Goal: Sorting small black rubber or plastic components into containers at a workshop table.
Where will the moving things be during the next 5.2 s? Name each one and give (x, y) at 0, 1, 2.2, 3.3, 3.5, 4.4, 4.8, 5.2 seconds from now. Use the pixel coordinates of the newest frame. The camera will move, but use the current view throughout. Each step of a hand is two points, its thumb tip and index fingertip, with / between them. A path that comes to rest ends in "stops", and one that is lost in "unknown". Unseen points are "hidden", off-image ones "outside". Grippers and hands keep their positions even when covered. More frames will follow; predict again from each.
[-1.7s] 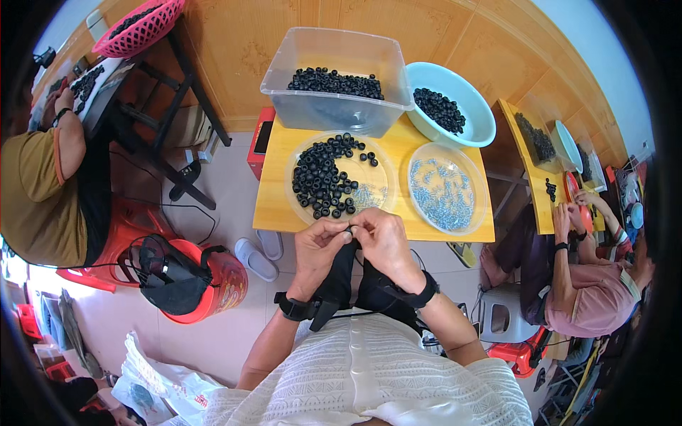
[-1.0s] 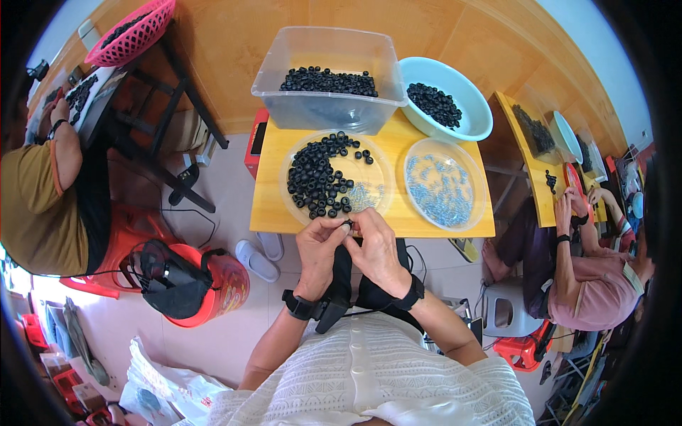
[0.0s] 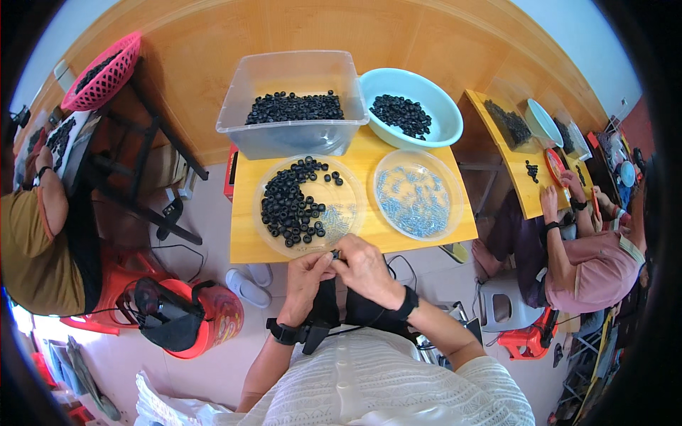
black plastic bead: (339, 181) (339, 182) hidden (315, 262) (314, 258) (327, 260) (332, 269) (312, 249)
left hand: (328, 256)/(335, 255) (306, 250)/(313, 246) (308, 255)/(310, 247) (309, 254)/(320, 252) (307, 253)/(317, 248) (323, 262)/(327, 252) (329, 272)/(332, 263) (307, 251)/(310, 244)
right hand: (335, 257)/(339, 249) (344, 185)/(339, 177) (347, 206)/(340, 200) (334, 259)/(333, 252) (338, 259)/(337, 252) (336, 265)/(336, 260) (338, 272)/(342, 267) (332, 189)/(325, 184)

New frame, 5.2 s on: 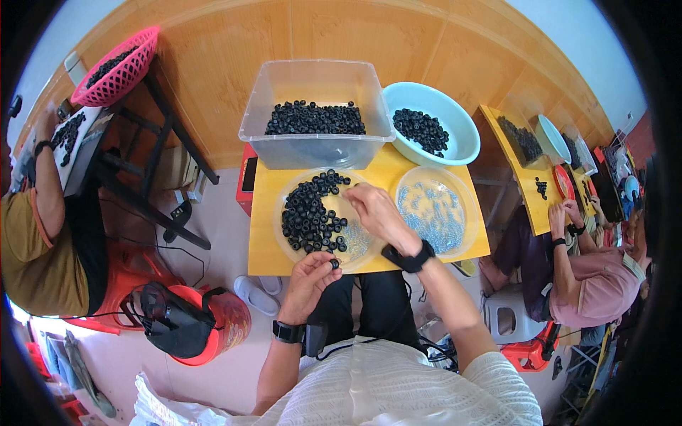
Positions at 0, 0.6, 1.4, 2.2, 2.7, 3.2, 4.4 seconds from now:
black plastic bead: (335, 263) (336, 265) (323, 264) (319, 260) (344, 260) (348, 261) (347, 253)
small black plastic insert: hidden hidden hidden (340, 248) (357, 257) hidden hidden
left hand: (329, 264)/(331, 258) (330, 265)/(332, 258) (316, 264)/(318, 256) (312, 262)/(311, 250) (339, 261)/(340, 251) (343, 264)/(343, 253) (345, 258)/(342, 251)
right hand: (355, 202)/(347, 197) (364, 186)/(354, 177) (334, 201)/(333, 196) (346, 252)/(339, 246) (364, 260)/(358, 252) (362, 262)/(356, 255) (356, 259)/(357, 255)

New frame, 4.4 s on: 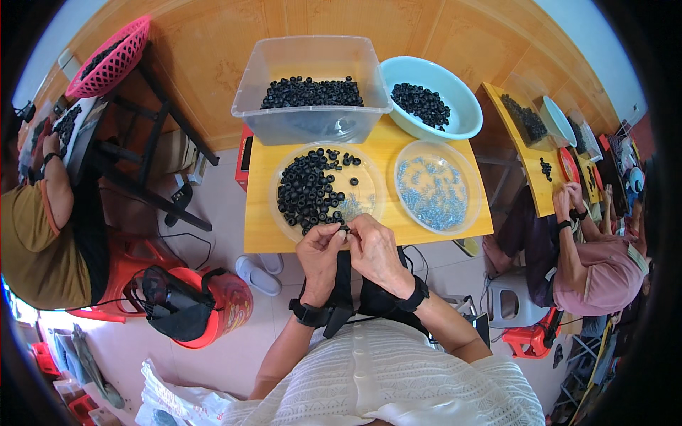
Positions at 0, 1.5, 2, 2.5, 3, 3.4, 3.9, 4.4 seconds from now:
black plastic bead: (344, 229) (421, 132) hidden hidden hidden hidden hidden hidden
black plastic bead: (354, 181) (354, 181) (354, 181) (352, 189) (332, 238) (330, 240) stops
left hand: (342, 234)/(339, 226) (334, 232)/(338, 225) (327, 235)/(332, 230) stops
right hand: (353, 235)/(354, 231) (419, 142)/(422, 130) (361, 179)/(357, 172) (356, 192)/(354, 185) (370, 217)/(363, 208) (372, 200)/(370, 197) (367, 199)/(363, 187) (364, 205)/(358, 198)

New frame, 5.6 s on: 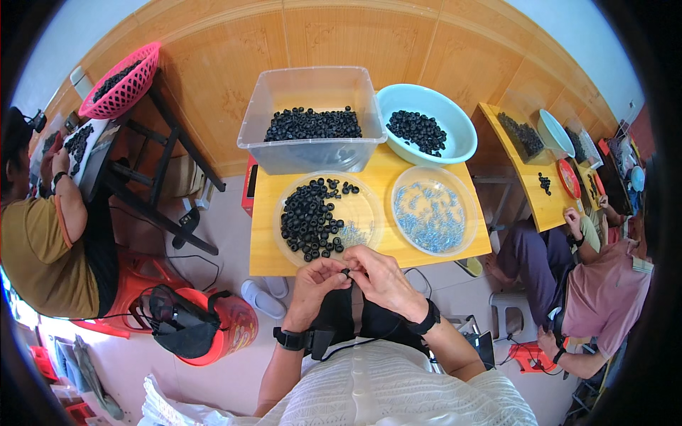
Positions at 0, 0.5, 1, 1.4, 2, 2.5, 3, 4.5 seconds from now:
black plastic bead: (346, 272) (345, 266) (348, 264) (349, 262) (333, 253) (332, 253) (330, 254) (343, 254)
small black plastic insert: hidden hidden hidden hidden hidden (343, 195) (347, 228) hidden
left hand: (343, 276)/(343, 266) (340, 268)/(341, 259) (343, 264)/(344, 257) (345, 265)/(346, 256) (329, 256)/(327, 249) (328, 256)/(328, 249) (325, 256)/(324, 249) (343, 259)/(340, 252)
right hand: (354, 270)/(350, 258) (357, 266)/(356, 247) (357, 260)/(361, 238) (355, 263)/(359, 248) (352, 199)/(347, 193) (348, 198)/(346, 194) (352, 230)/(348, 224) (352, 253)/(352, 250)

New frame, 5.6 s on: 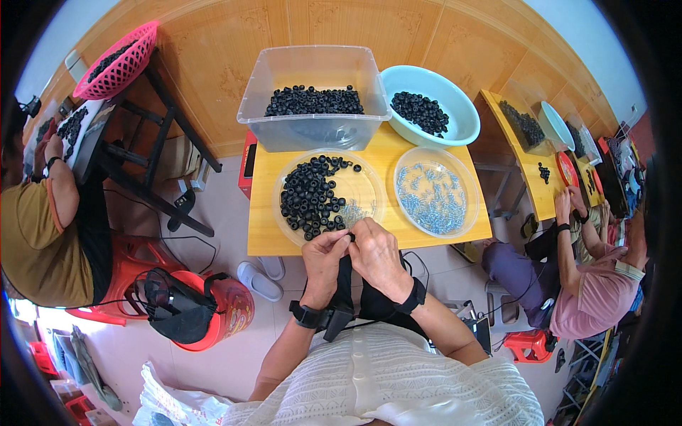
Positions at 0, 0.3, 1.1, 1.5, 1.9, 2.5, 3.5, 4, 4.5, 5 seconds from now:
black plastic bead: (351, 236) (351, 233) (355, 241) (379, 202) (401, 164) hidden hidden hidden hidden hidden
left hand: (347, 238)/(348, 232) (344, 237)/(344, 229) (349, 242)/(359, 247) (344, 243)/(355, 253) (328, 234)/(336, 231) (324, 239)/(329, 234) (356, 221)/(356, 215) (352, 228)/(356, 228) (364, 217)/(365, 219) (351, 174)/(347, 166)
right hand: (353, 240)/(358, 234) (352, 240)/(357, 227) (358, 248)/(363, 240) (353, 252)/(357, 250) (398, 174)/(402, 165) (383, 204)/(380, 201) (363, 218)/(359, 214) (364, 231)/(361, 221) (371, 224)/(373, 213) (368, 228)/(370, 221)

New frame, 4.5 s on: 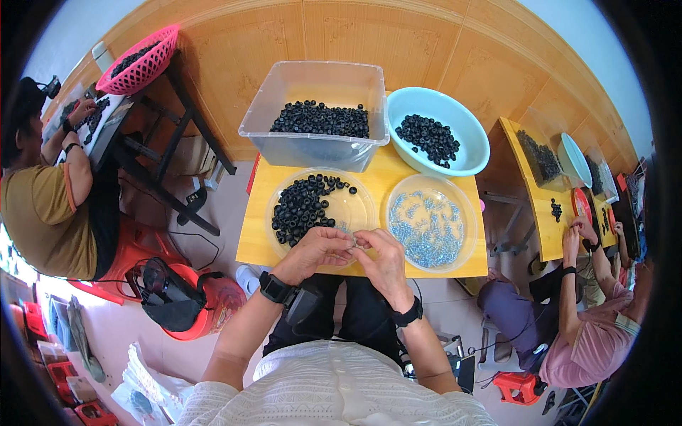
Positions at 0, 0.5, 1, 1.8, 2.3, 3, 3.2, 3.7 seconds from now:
black plastic bead: (353, 191) (353, 191) (355, 190) (338, 226) (323, 243) (328, 244) stops
tiny metal spring: (354, 241) hidden hidden hidden (364, 251) (351, 248) (342, 251) hidden
left hand: (350, 241)/(352, 243) (350, 195)/(346, 186) (351, 195)/(352, 185) (318, 223)/(323, 213) (318, 242)/(327, 235) (322, 247)/(331, 240) (327, 249)/(333, 241) (329, 251)/(334, 243)
right hand: (356, 249)/(359, 238) (356, 252)/(358, 245) (357, 253)/(359, 250) (351, 255)/(350, 249) (363, 251)/(365, 247) (355, 251)/(354, 242) (347, 256)/(345, 246) (341, 254)/(342, 248)

